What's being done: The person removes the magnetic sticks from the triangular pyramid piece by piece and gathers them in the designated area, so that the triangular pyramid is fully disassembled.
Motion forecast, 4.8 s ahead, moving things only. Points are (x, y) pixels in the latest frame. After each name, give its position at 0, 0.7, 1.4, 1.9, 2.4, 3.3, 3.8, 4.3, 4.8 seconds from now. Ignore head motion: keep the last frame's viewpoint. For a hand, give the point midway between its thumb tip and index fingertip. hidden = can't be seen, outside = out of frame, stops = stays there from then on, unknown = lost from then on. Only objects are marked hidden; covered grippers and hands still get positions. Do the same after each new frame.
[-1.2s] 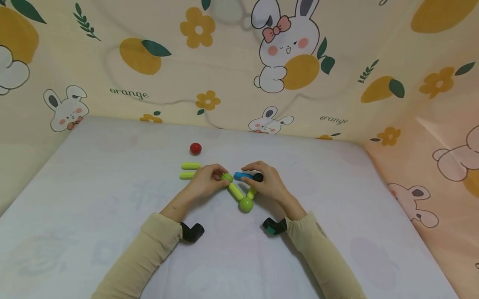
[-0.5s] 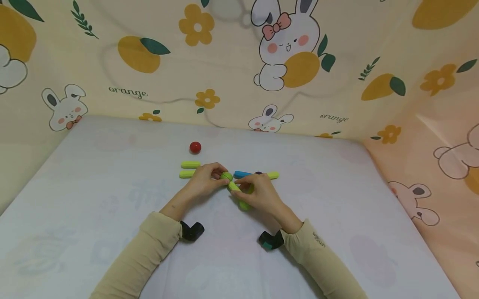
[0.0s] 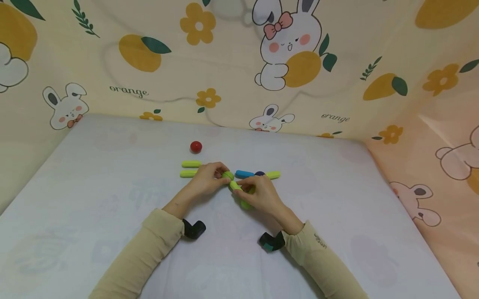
green magnetic ball: (228, 176) (231, 177) (231, 172) (225, 154) stops
left hand: (234, 176) (235, 175) (237, 171) (230, 153) (229, 150) (227, 152) (228, 162) (241, 180) (246, 188)
right hand: (240, 188) (241, 188) (247, 189) (251, 182) (253, 182) (260, 178) (262, 178) (258, 194) (257, 201)

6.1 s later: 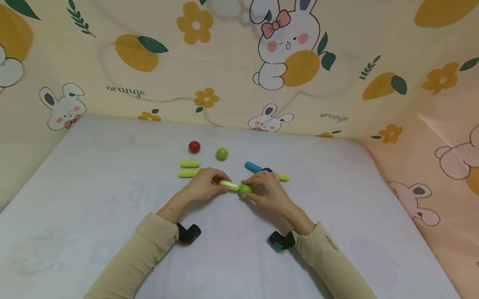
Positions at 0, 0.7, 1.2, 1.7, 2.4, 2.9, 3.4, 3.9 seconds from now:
lime magnetic stick: (230, 185) (222, 190) (203, 184) (184, 181) (188, 177) (188, 177) hidden hidden
dark blue magnetic ball: (267, 170) (270, 173) (270, 173) (270, 173) (270, 173) (271, 173) (271, 176) (271, 180)
left hand: (234, 186) (225, 190) (208, 185) (188, 180) (190, 177) (186, 175) (203, 173) (214, 174)
right hand: (247, 190) (246, 189) (247, 190) (247, 190) (247, 190) (247, 190) (250, 187) (264, 182)

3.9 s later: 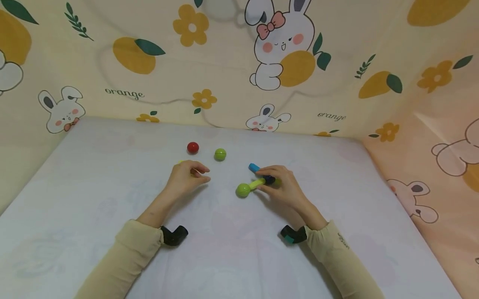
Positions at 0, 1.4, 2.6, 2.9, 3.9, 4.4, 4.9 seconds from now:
green magnetic ball: (242, 190) (233, 186) (227, 185) (224, 176) (223, 167) stops
lime magnetic stick: (257, 184) (248, 186) (249, 184) (250, 184) (249, 185) (249, 185) (246, 189)
left hand: (213, 175) (238, 186) (232, 186) (229, 176) (228, 166) (227, 166) (223, 169)
right hand: (262, 182) (252, 186) (253, 184) (254, 184) (254, 184) (253, 184) (251, 187)

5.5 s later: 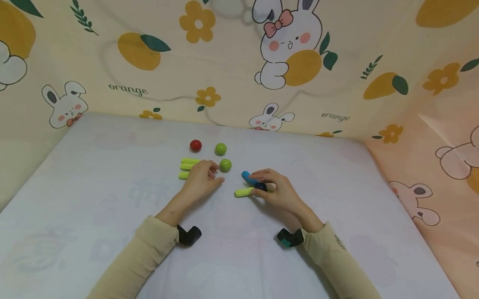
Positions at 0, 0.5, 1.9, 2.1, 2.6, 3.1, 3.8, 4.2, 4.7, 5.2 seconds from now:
lime magnetic stick: (244, 192) (245, 192) (245, 190) (246, 190) (237, 194) (219, 189) (194, 184) (190, 180) stops
left hand: (225, 175) (239, 185) (245, 190) (245, 191) (236, 193) (218, 189) (193, 184) (190, 181) stops
right hand: (255, 185) (263, 187) stops

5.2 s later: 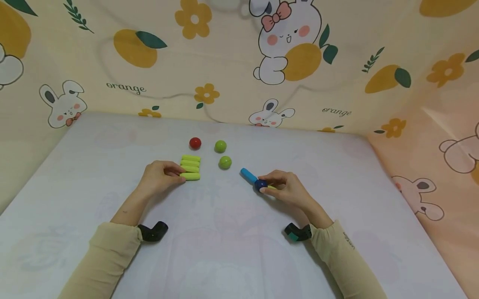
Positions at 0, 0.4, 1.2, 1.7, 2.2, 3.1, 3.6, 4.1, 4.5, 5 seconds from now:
blue magnetic stick: (249, 175) (247, 176) (246, 180) (245, 181) (245, 181) (246, 181) (245, 184) (236, 188) (233, 187) (213, 178)
left hand: (188, 176) (187, 175) (214, 171) (228, 175) (234, 179) (246, 179) (245, 183) (236, 186) (233, 186) (213, 179)

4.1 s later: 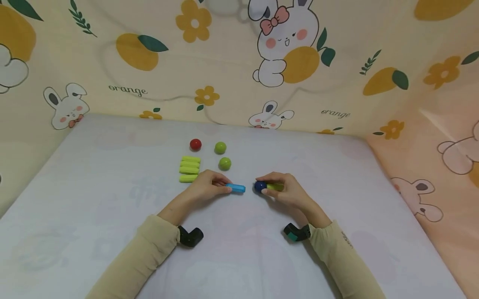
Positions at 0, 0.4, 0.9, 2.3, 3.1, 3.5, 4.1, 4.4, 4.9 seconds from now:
blue magnetic stick: (236, 189) (232, 188) (213, 179) (190, 181) stops
dark blue magnetic ball: (260, 187) (260, 187) (260, 186) (260, 187) (259, 188) (253, 190) (239, 187) stops
lime magnetic stick: (275, 187) (275, 187) (275, 186) (275, 187) (274, 189) (269, 189) (255, 187) stops
left hand: (235, 187) (232, 187) (213, 180) (189, 182) (186, 177) (194, 168) (215, 174) (224, 178) (233, 184)
right hand: (264, 186) (264, 186) (263, 186) (264, 186) (263, 187) (257, 188) (243, 186) (244, 185) (258, 187)

